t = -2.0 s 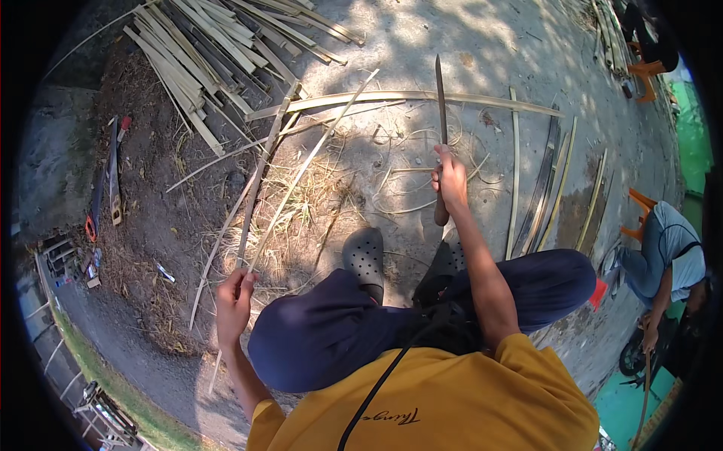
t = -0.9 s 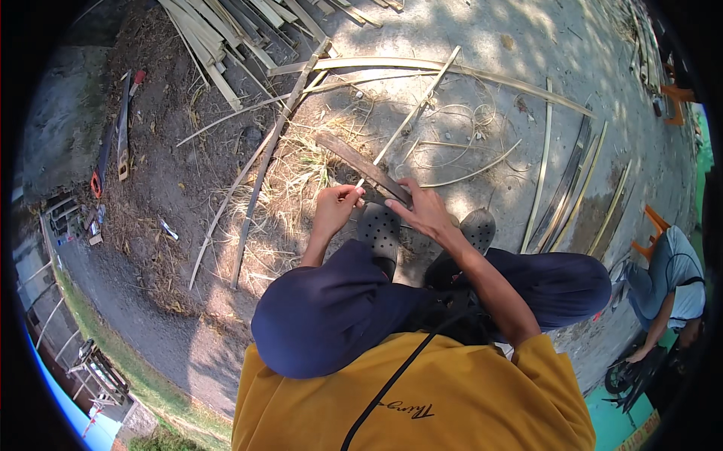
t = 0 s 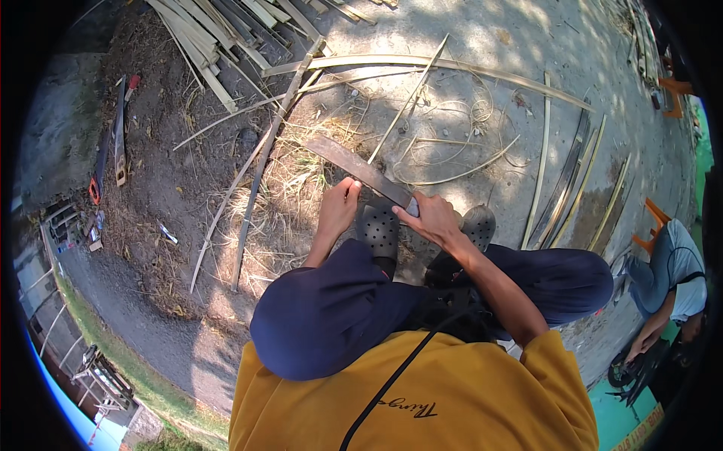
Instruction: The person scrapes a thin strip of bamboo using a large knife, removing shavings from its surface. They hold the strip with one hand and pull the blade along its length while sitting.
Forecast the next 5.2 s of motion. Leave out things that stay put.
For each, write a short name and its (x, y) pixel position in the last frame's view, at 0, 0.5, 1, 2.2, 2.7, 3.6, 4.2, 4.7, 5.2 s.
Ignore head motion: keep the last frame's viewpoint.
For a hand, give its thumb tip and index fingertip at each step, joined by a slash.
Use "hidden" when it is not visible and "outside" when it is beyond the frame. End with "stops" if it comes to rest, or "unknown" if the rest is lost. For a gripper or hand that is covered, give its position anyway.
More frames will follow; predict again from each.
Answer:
large knife with wooden handle: (373, 177) (388, 151) (376, 159) (378, 128) (386, 121) (352, 160) (395, 110) (377, 123) (341, 164)
thin bamboo strip: (371, 160) (365, 174) (362, 177) (356, 171) (355, 172) (353, 172) (352, 176) (347, 176) (341, 179)
left hand: (357, 180)/(355, 188) (359, 184)/(359, 188) (356, 186)/(355, 192) (343, 188)/(343, 195) (343, 190)/(341, 202) (351, 174)/(348, 188) (344, 192)/(342, 206) (339, 189)/(334, 200) (337, 186)/(335, 191)
right hand: (394, 208)/(419, 204) (409, 176)/(430, 185) (400, 182)/(423, 187) (408, 167)/(416, 160) (413, 159)/(422, 153) (391, 188)/(398, 181) (412, 157)/(418, 152) (407, 162)/(412, 158) (385, 190)/(389, 183)

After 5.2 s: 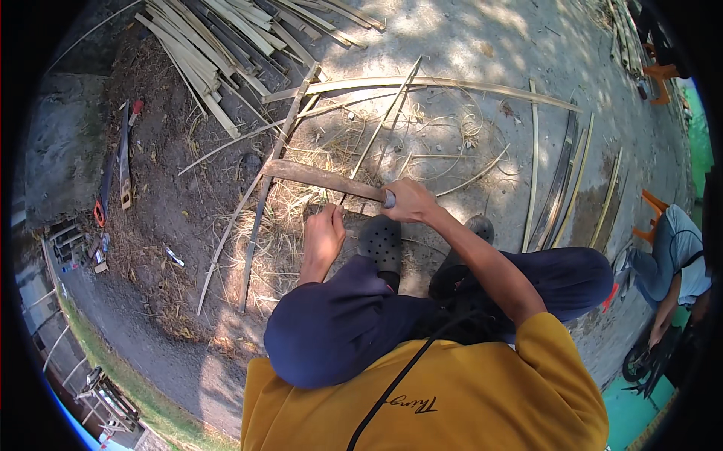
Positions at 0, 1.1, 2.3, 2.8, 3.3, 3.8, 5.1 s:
large knife with wooden handle: (342, 184) (332, 179) (365, 130) (405, 89) (378, 140) (395, 150) (384, 149)
thin bamboo strip: (343, 197) (333, 201) (320, 208) (311, 194) (290, 213) (301, 216) (286, 213)
left hand: (340, 204)/(338, 209) (327, 211)/(323, 222) (309, 223)/(304, 232) (293, 216)/(286, 225) (276, 225)/(256, 231) (262, 245)/(244, 255) (246, 241)/(229, 255)
right hand: (385, 206)/(389, 199) (376, 209)/(382, 201) (390, 168)/(396, 160) (425, 126)/(430, 126) (399, 190)/(408, 196) (397, 191)/(400, 199) (393, 188)/(398, 198)

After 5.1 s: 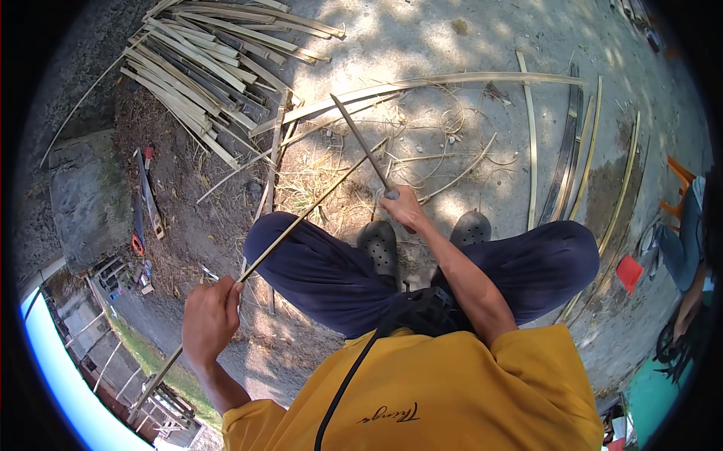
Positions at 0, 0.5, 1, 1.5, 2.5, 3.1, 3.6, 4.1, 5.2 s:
large knife with wooden handle: (371, 158) (387, 145) (378, 151) (438, 75) (460, 18) (471, 42) (465, 82) (424, 174) (420, 160)
thin bamboo strip: (265, 254) (266, 252) (254, 257) (205, 211) (350, 179) (355, 188) (387, 197) (391, 210) (387, 222)
left hand: (237, 281)/(229, 291) (234, 279)/(228, 293) (225, 286)/(219, 300) (187, 288)/(187, 297) (332, 250)/(329, 241) (366, 138)/(390, 156) (389, 163)/(398, 174) (397, 177)/(405, 189) (387, 224)/(390, 229)
right hand: (384, 195)/(391, 203) (394, 187)/(399, 193) (387, 189)/(395, 194) (423, 99)/(427, 109) (406, 38)/(425, 41) (429, 73)/(444, 74) (490, 121)/(495, 81) (451, 203)/(447, 173) (444, 187)/(444, 160)

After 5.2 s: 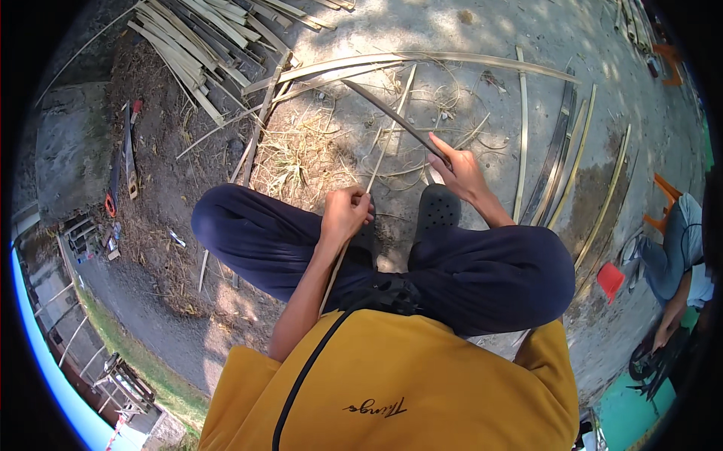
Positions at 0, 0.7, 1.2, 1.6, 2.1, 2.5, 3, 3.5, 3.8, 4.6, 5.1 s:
large knife with wooden handle: (409, 129) (389, 178) (384, 181) (386, 182) (387, 185) (390, 178) (392, 176) (391, 167) (394, 166) (389, 169) (402, 142)
thin bamboo strip: (368, 189) (380, 185) (379, 188) (377, 192) (380, 195) (381, 190) (382, 193) (380, 190) (373, 198) (374, 203) (366, 215)
left hand: (368, 191)/(370, 198) (378, 181)/(384, 194) (382, 180)/(384, 194) (380, 183)/(384, 195) (381, 190)/(384, 203) (379, 192)/(382, 207) (382, 192)/(383, 207) (383, 192)/(382, 207) (373, 206)/(372, 220) (371, 211)/(370, 228) (362, 228)/(362, 245)
right hand: (432, 157)/(433, 132) (409, 193)/(411, 170) (405, 190)/(412, 185) (405, 190)/(413, 178) (406, 194)/(416, 180) (409, 192)/(419, 180) (410, 190)/(418, 175) (410, 183)/(419, 169) (410, 183)/(419, 170) (413, 174)/(419, 163) (417, 156)/(425, 148)

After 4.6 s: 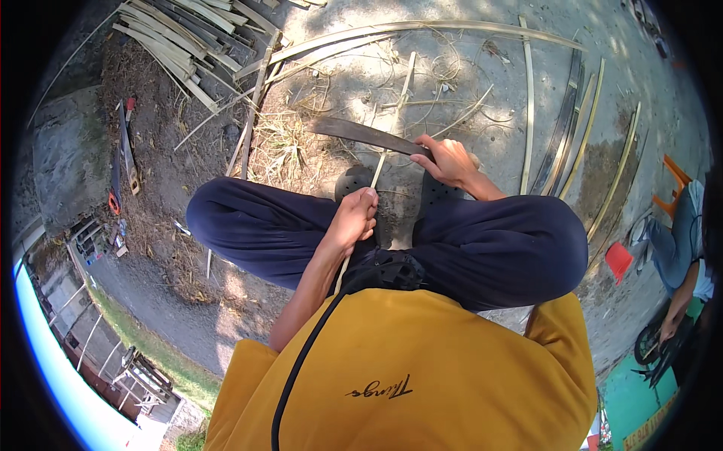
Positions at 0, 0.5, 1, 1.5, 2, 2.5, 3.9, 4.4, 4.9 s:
large knife with wooden handle: (391, 142) (403, 114) (388, 128) (402, 103) (462, 71) (442, 98) (404, 127) (405, 133) (458, 91)
thin bamboo strip: (375, 179) (367, 192) (362, 209) (357, 218) (370, 167) (382, 162) (397, 155) (394, 155) (410, 179)
left hand: (373, 187)/(372, 205) (363, 206)/(364, 223) (358, 220)/(358, 239) (351, 236)/(350, 255) (362, 187)/(369, 194) (399, 136)/(386, 139) (406, 137)/(408, 150) (402, 137)/(402, 147) (411, 166)/(411, 175)
right hand: (416, 148)/(422, 135) (419, 129)/(428, 120) (412, 131)/(422, 124) (423, 120)/(430, 113) (468, 104)/(469, 101) (463, 127)/(466, 121) (426, 146)/(434, 142) (424, 147)/(432, 138) (460, 112)/(467, 114)

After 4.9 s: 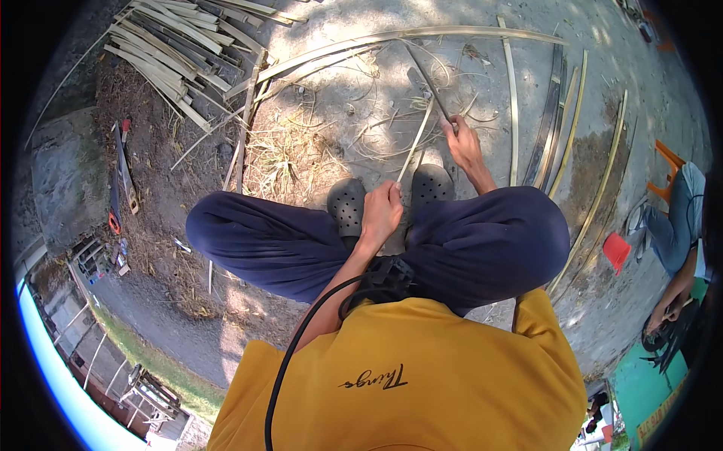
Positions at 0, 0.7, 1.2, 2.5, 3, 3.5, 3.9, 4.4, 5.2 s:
large knife with wooden handle: (437, 99) (395, 141) (386, 145) (387, 126) (379, 139) (379, 158) (404, 127) (444, 103) (503, 170)
thin bamboo strip: (394, 189) (381, 169) (381, 176) (376, 185) (369, 187) (368, 204) (362, 194) (345, 179) (285, 137)
left hand: (395, 177)/(395, 186) (387, 156)/(392, 164) (386, 164)/(389, 175) (377, 173)/(382, 186) (372, 176)/(376, 189) (371, 195)/(373, 207) (366, 178)/(368, 185) (349, 173)/(349, 178) (289, 143)/(299, 149)
right hand: (440, 120)/(447, 120) (416, 159)/(424, 152) (408, 158)/(417, 154) (408, 149)/(417, 152) (405, 150)/(412, 150) (401, 167)/(411, 162) (417, 153)/(429, 139) (450, 141)/(457, 133) (530, 200)/(537, 189)

